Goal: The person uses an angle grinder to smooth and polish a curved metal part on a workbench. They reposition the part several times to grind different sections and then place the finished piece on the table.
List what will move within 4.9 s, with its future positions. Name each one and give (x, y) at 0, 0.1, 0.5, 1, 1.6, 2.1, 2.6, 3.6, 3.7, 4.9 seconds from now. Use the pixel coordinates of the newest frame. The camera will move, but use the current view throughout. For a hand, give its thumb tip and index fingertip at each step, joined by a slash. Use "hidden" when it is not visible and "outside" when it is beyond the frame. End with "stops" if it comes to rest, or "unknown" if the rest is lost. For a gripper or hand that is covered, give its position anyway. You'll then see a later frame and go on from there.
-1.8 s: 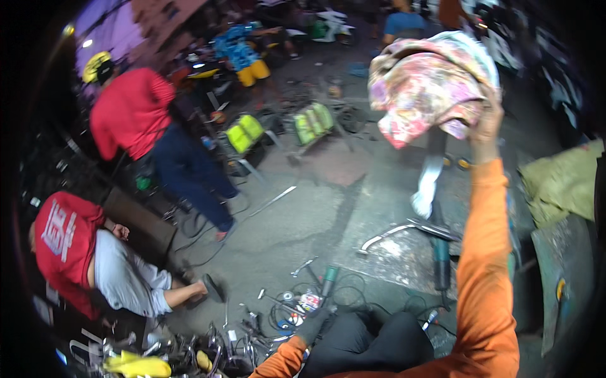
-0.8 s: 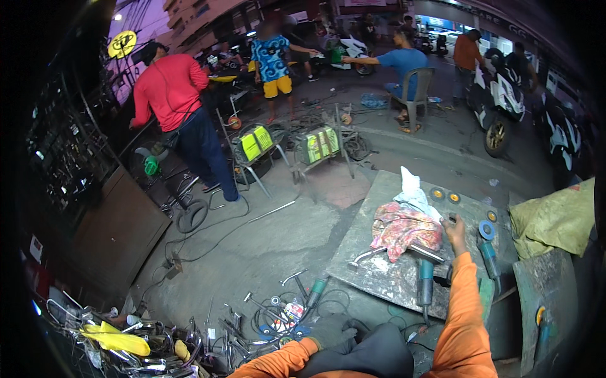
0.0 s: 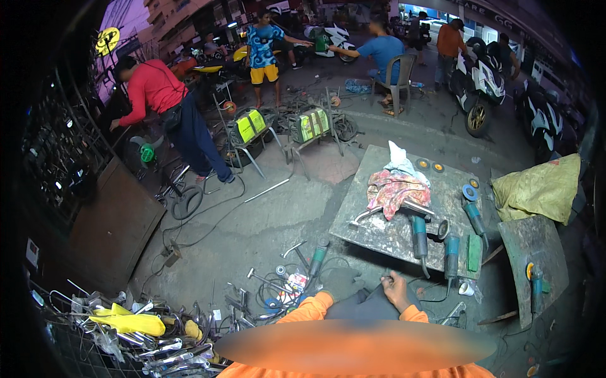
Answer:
right hand: (384, 279)/(386, 280) (385, 276)/(385, 277) (386, 276)/(386, 274) (385, 276)/(385, 273) (388, 278)/(385, 273) (388, 277)/(385, 273) (387, 278)/(384, 273) (382, 272)/(383, 268) (381, 272)/(382, 268) (391, 273)/(390, 270)

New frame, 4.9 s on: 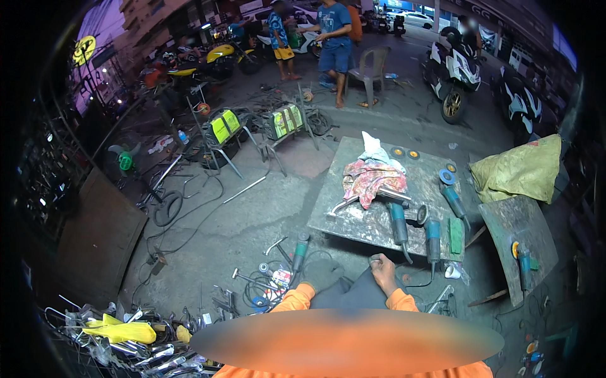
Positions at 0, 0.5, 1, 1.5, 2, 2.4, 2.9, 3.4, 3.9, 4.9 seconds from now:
pink floral rag: (371, 180) (371, 180) (371, 180) (371, 180) (371, 180) (371, 180) (371, 180) (371, 180) (369, 173) (355, 181)
large pale blue cloth: (375, 151) (375, 151) (375, 151) (375, 151) (375, 151) (375, 151) (375, 151) (375, 151) (372, 148) (288, 217)
left hand: (341, 270)/(337, 270) (340, 270)/(338, 269) (342, 268)/(337, 268) (342, 269)/(338, 267) (340, 270)/(336, 267) (337, 268)/(334, 268) (338, 267)/(334, 267) (338, 272)/(335, 270) (337, 265)/(332, 256) (225, 196)/(227, 186)
right hand: (373, 261)/(372, 259) (374, 262)/(373, 258) (373, 262)/(373, 259) (373, 262)/(373, 257) (370, 264)/(372, 259) (369, 261)/(371, 261) (370, 260)/(370, 257) (404, 196)/(412, 192) (379, 158)/(383, 159) (383, 182)/(374, 179)

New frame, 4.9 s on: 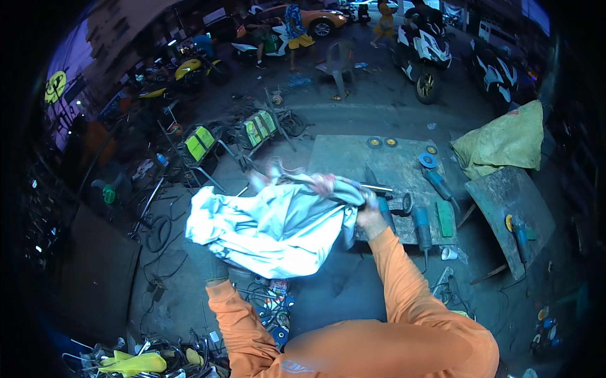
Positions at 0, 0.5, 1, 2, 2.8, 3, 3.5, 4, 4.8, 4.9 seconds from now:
pink floral rag: (327, 185) (427, 171) (419, 203) stops
large pale blue cloth: (270, 229) (211, 248) (229, 240) (249, 197) (202, 249) (203, 290) (192, 275) (190, 292) (229, 257) (231, 253)
left hand: (203, 220)/(203, 209) (165, 218)/(166, 206) (160, 222)/(155, 210) (103, 247)/(107, 233) (49, 221)/(46, 216) (54, 221)/(51, 217) (54, 241)/(51, 236) (46, 242)/(44, 236) (79, 207)/(80, 195) (86, 203)/(89, 192)
right hand: (359, 178)/(350, 177) (426, 138)/(424, 136) (279, 248)/(280, 236) (401, 61)/(410, 62) (309, 183)/(308, 167) (285, 283)/(282, 271) (282, 265)/(284, 249) (299, 282)/(297, 265) (384, 227)/(388, 224) (392, 232)/(394, 231)

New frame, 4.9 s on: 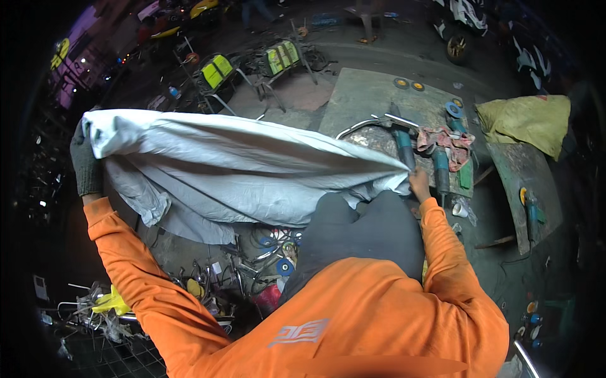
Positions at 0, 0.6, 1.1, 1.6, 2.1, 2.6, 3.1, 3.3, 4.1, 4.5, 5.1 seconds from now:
large pale blue cloth: (246, 168) (391, 167) (362, 234) (350, 228) (357, 228) (352, 229) (347, 219) (360, 210) (379, 229) (379, 231) (377, 223)
left hand: (93, 124)/(97, 113) (178, 152)/(184, 148) (257, 260)/(255, 255) (308, 201)/(302, 193) (308, 231)/(304, 229) (300, 263)/(296, 263) (298, 255)/(293, 254) (290, 265)/(285, 263) (349, 197)/(347, 189) (354, 203)/(351, 195) (353, 205)/(350, 198)
right hand: (410, 171)/(412, 172) (522, 218)/(521, 212) (440, 275)/(443, 274) (391, 204)/(399, 192) (390, 204)/(399, 202) (391, 204)/(401, 200) (391, 205)/(401, 199) (387, 206)/(399, 200) (389, 202)/(397, 199) (388, 203)/(399, 198) (427, 141)/(433, 137)

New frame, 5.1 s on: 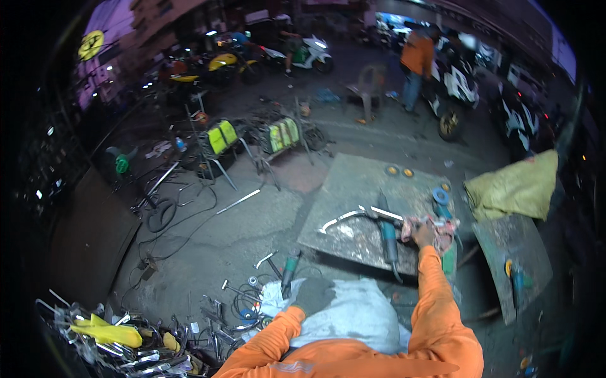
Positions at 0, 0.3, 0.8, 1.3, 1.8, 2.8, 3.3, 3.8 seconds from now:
pink floral rag: (434, 230) (431, 228) (426, 227) (422, 235) (420, 234) (328, 284) (347, 313) (352, 317)
left hand: (333, 293)/(331, 285) (332, 293)/(331, 285) (335, 291)/(333, 285) (327, 296)/(325, 288) (327, 296)/(325, 287) (333, 295)/(330, 274) (349, 326)/(346, 313) (350, 334)/(356, 321)
right hand: (412, 228)/(419, 224) (419, 227)/(422, 227) (444, 172)/(445, 170) (418, 261)/(424, 255) (421, 245)/(427, 245) (318, 295)/(324, 274) (333, 320)/(327, 284) (341, 328)/(330, 302)

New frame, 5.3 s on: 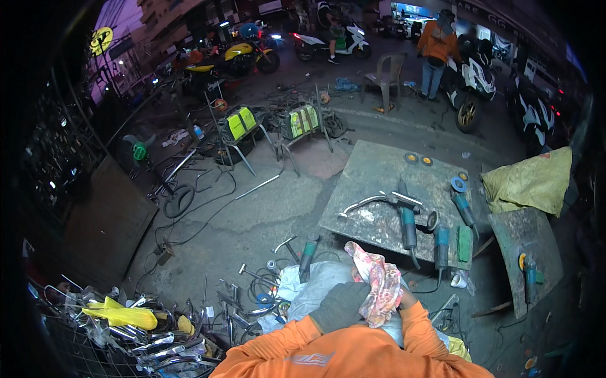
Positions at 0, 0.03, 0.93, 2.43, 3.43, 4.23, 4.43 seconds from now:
pink floral rag: (380, 283) (380, 284) (381, 299) (349, 303) stops
teal and grey angle grinder: (407, 226) (407, 226) (407, 226) (406, 227) (397, 291) (396, 301) (394, 299)
left hand: (368, 316)/(368, 289) (368, 316)/(369, 289) (376, 321)/(382, 294) (323, 280)/(323, 260) (402, 256)/(399, 248) (399, 269)/(396, 254) (394, 268)/(392, 254)
right hand: (380, 279)/(374, 268) (379, 279)/(373, 268) (371, 289)/(367, 266) (411, 256)/(418, 256) (397, 272)/(390, 277) (399, 278)/(387, 282) (397, 277)/(385, 282)

